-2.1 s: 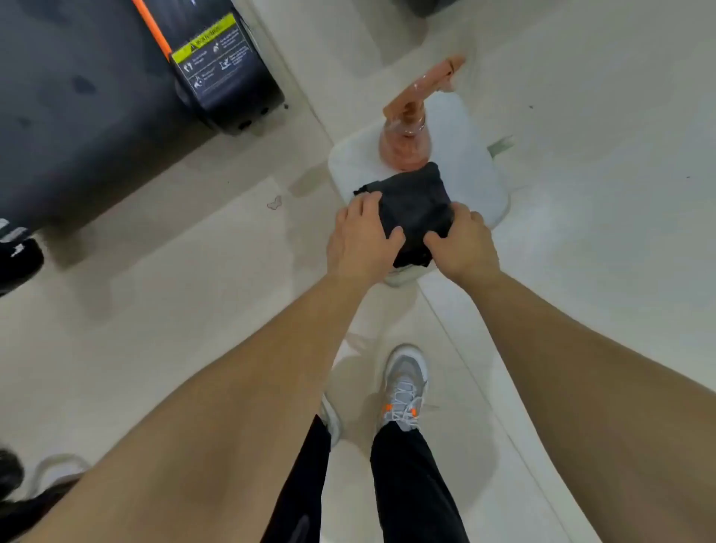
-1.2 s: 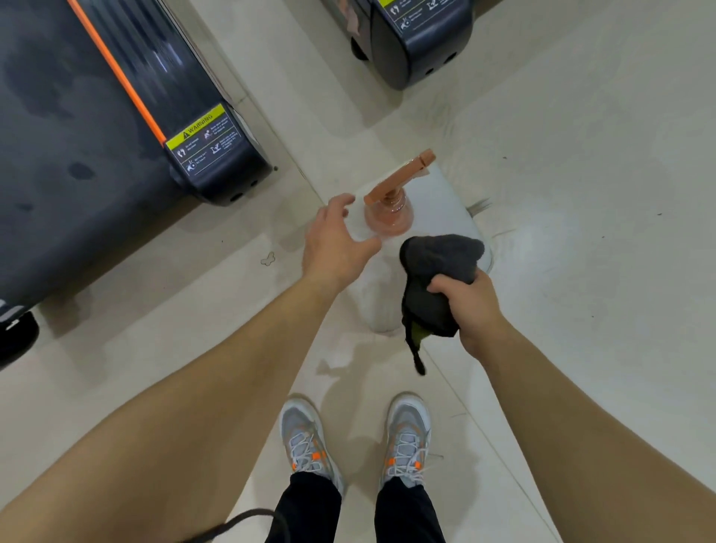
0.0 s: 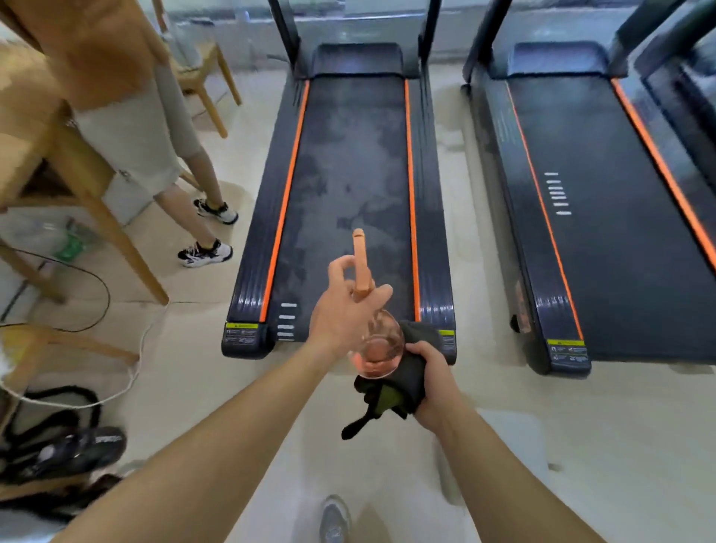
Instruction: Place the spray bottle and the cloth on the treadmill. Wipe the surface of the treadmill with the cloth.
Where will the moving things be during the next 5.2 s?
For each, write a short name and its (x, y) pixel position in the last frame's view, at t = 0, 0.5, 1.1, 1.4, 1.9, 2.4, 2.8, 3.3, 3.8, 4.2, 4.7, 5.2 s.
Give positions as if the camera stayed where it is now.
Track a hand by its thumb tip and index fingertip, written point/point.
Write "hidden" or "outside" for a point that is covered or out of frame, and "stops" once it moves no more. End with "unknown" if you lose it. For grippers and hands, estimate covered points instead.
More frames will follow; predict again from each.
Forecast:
pink translucent spray bottle: (374, 334) (269, 145) (249, 41) (276, 31) (293, 28) (307, 67) (319, 86) (323, 99) (327, 103) (320, 109) (313, 108) (309, 110)
dark grey and green cloth: (401, 378) (319, 204) (362, 60) (369, 44) (336, 28) (334, 43) (350, 81) (350, 94) (355, 99) (354, 98) (331, 101) (322, 103)
left hand: (388, 286)/(364, 266) (265, 83)/(261, 50) outside outside outside (314, 40)/(314, 39) (323, 65)/(323, 60) (329, 76)/(330, 75) (332, 82)/(331, 83) (326, 87)/(325, 89) (316, 86)/(316, 87) (311, 88)/(311, 89)
right hand: (399, 348)/(383, 355) (312, 163)/(315, 181) (356, 28)/(367, 45) (360, 13)/(371, 36) (327, 5)/(339, 29) (324, 25)/(335, 47) (348, 67)/(357, 77) (350, 100)/(355, 93) (350, 110)/(354, 104) (349, 109)/(354, 103) (336, 107)/(332, 99) (325, 109)/(322, 103)

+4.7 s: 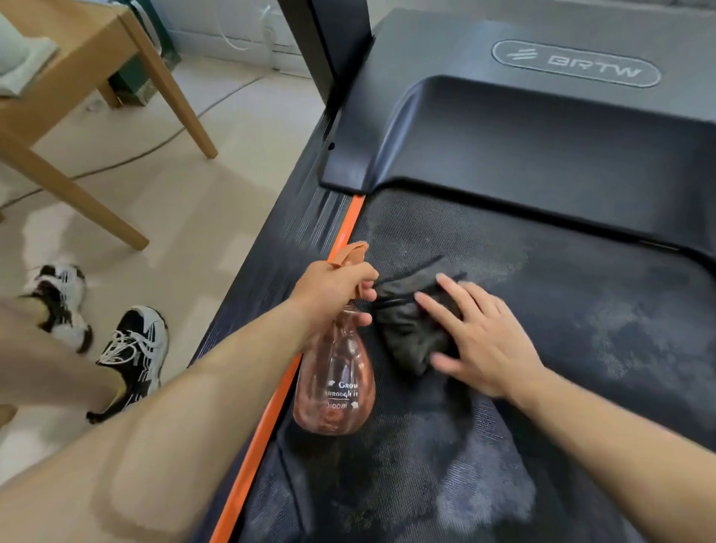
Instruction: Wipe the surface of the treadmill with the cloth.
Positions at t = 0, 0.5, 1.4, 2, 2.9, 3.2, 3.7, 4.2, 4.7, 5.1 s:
pink translucent spray bottle: (337, 366) (317, 368) (307, 378) (340, 364) (315, 362) (351, 384) (430, 362) (415, 363) (377, 360) (381, 401)
dark grey and green cloth: (420, 316) (385, 305) (379, 239) (436, 345) (370, 263) (437, 325) (531, 358) (532, 354) (434, 274) (468, 329)
left hand: (376, 274)/(375, 277) (353, 274)/(354, 274) (340, 286)/(341, 290) (373, 277)/(373, 286) (346, 275)/(347, 277) (403, 300)/(404, 268) (491, 294)/(481, 299) (482, 288)/(471, 282) (425, 278)/(424, 277) (450, 319)/(441, 306)
right hand: (434, 357)/(426, 300) (388, 348)/(387, 298) (390, 262)/(373, 240) (434, 391)/(437, 346) (365, 297)/(363, 260) (430, 365)/(433, 321) (513, 393)/(530, 351) (509, 385)/(529, 346) (409, 317)/(418, 266) (448, 372)/(461, 321)

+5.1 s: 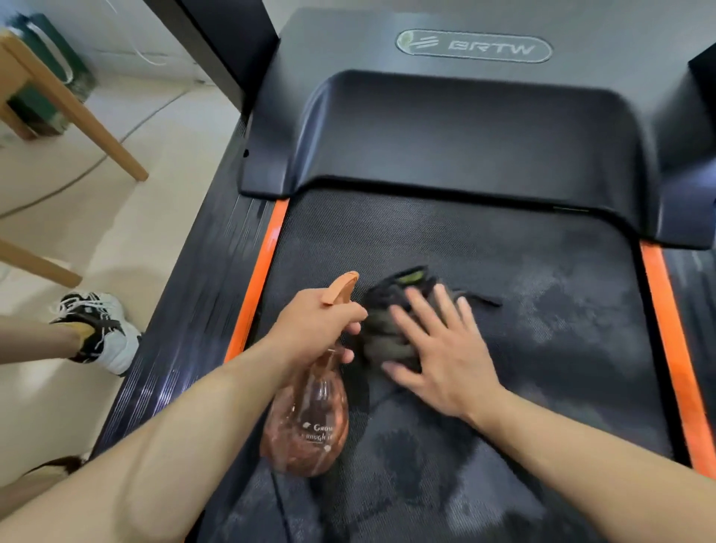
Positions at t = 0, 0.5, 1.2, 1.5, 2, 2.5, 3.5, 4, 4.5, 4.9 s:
pink translucent spray bottle: (310, 405) (330, 378) (361, 392) (429, 335) (428, 335) (423, 327) (426, 367) (492, 384) (469, 381) (455, 384)
dark grey and green cloth: (403, 317) (398, 298) (541, 321) (556, 358) (545, 386) (548, 303) (569, 280) (556, 473) (570, 432) (587, 359)
left hand: (370, 311)/(364, 299) (377, 282)/(377, 280) (447, 320)/(434, 323) (519, 286)/(509, 296) (515, 300)/(507, 303) (499, 273)/(490, 279) (514, 311)/(526, 280) (602, 362)/(579, 365) (582, 359)/(556, 356) (562, 344)/(534, 341)
right hand: (388, 363)/(397, 310) (391, 347)/(384, 293) (515, 359)/(544, 322) (534, 403)/(557, 367) (514, 425)/(547, 392) (517, 334)/(539, 292) (536, 307)/(562, 267) (527, 537)/(552, 457) (546, 479)/(567, 411) (565, 394)/(601, 365)

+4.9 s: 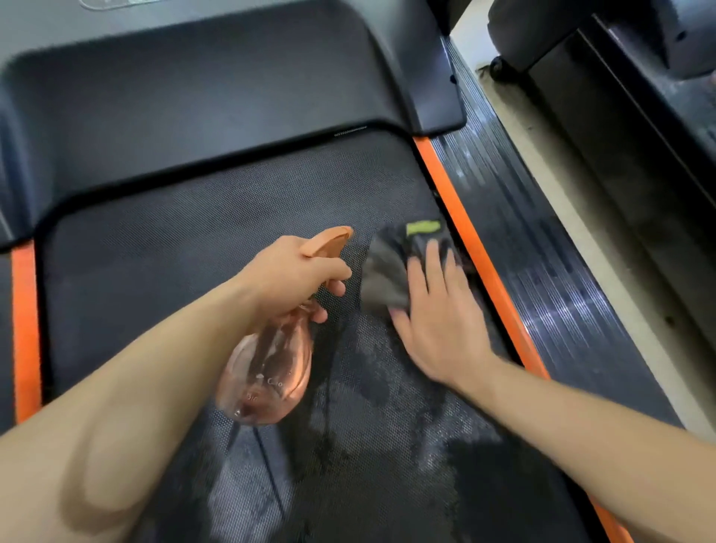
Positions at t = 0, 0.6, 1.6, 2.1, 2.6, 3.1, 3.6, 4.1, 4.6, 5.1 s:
pink translucent spray bottle: (272, 358) (270, 384) (314, 466) outside outside outside (234, 541) (237, 537) outside outside
dark grey and green cloth: (405, 266) (423, 318) (418, 497) outside outside outside (415, 308) (418, 305) (358, 306) (363, 329)
left hand: (349, 272)/(340, 277) (350, 296)/(344, 296) (404, 374)/(405, 339) (390, 471)/(377, 458) (442, 469)/(433, 487) (385, 459)/(370, 477) (310, 411)/(306, 399) (314, 408)/(304, 415) (311, 411)/(305, 409) (276, 444)/(270, 443)
right hand: (396, 306)/(420, 265) (417, 381)/(437, 323) outside/(437, 492) outside outside outside/(462, 513) (384, 351)/(405, 287) (401, 337)/(421, 284) (339, 343)/(344, 285) (353, 371)/(359, 308)

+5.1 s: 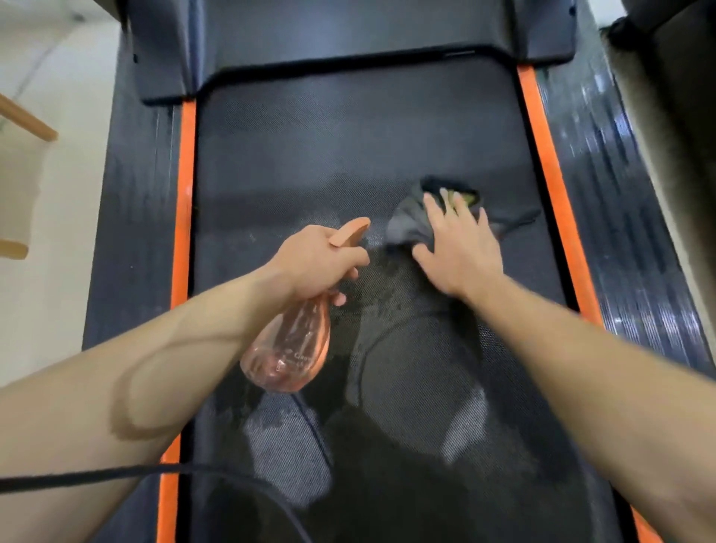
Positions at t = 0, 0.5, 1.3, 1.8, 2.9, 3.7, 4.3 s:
pink translucent spray bottle: (292, 334) (267, 360) (279, 359) (269, 385) (234, 405) (204, 398) (188, 423)
dark grey and green cloth: (434, 218) (425, 243) (420, 347) (435, 283) (416, 392) (311, 336) (312, 259)
left hand: (363, 258)/(354, 264) (345, 284)/(334, 290) (358, 297)/(344, 300) (352, 328)/(339, 333) (289, 314)/(287, 323) (255, 305)/(252, 309) (229, 318)/(233, 314)
right hand: (418, 249)/(434, 202) (409, 275)/(426, 224) (402, 394)/(404, 326) (415, 316)/(436, 268) (402, 426)/(421, 362) (312, 382)/(296, 320) (311, 295)/(303, 241)

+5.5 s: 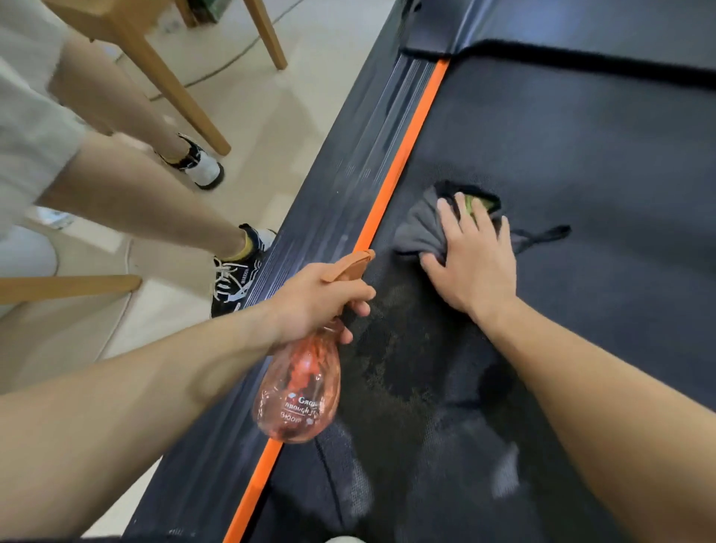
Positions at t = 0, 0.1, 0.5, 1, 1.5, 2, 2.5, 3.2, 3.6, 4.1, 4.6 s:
pink translucent spray bottle: (302, 375) (301, 374) (286, 396) (232, 450) (233, 469) (226, 484) (249, 486) outside (199, 484) (220, 492) (325, 460)
dark grey and green cloth: (445, 224) (428, 291) (422, 260) (379, 297) (412, 289) (401, 290) (453, 430) (409, 266) (368, 338) (366, 439) (557, 443)
left hand: (370, 292)/(377, 275) (372, 287)/(382, 265) (359, 304)/(365, 291) (318, 353)/(323, 321) (317, 369)/(319, 358) (315, 398)/(316, 401) (336, 396)/(343, 377) (297, 444)/(292, 445) (266, 380)/(280, 348) (301, 386)/(312, 342) (425, 409)/(415, 409)
right hand: (427, 253)/(447, 205) (419, 336)/(426, 274) (403, 294)/(423, 243) (374, 329)/(378, 273) (399, 333)/(415, 275) (388, 323)/(406, 267) (441, 489)/(465, 415) (371, 297)/(408, 246) (374, 375)/(367, 319) (372, 500)/(353, 423) (522, 475)/(575, 427)

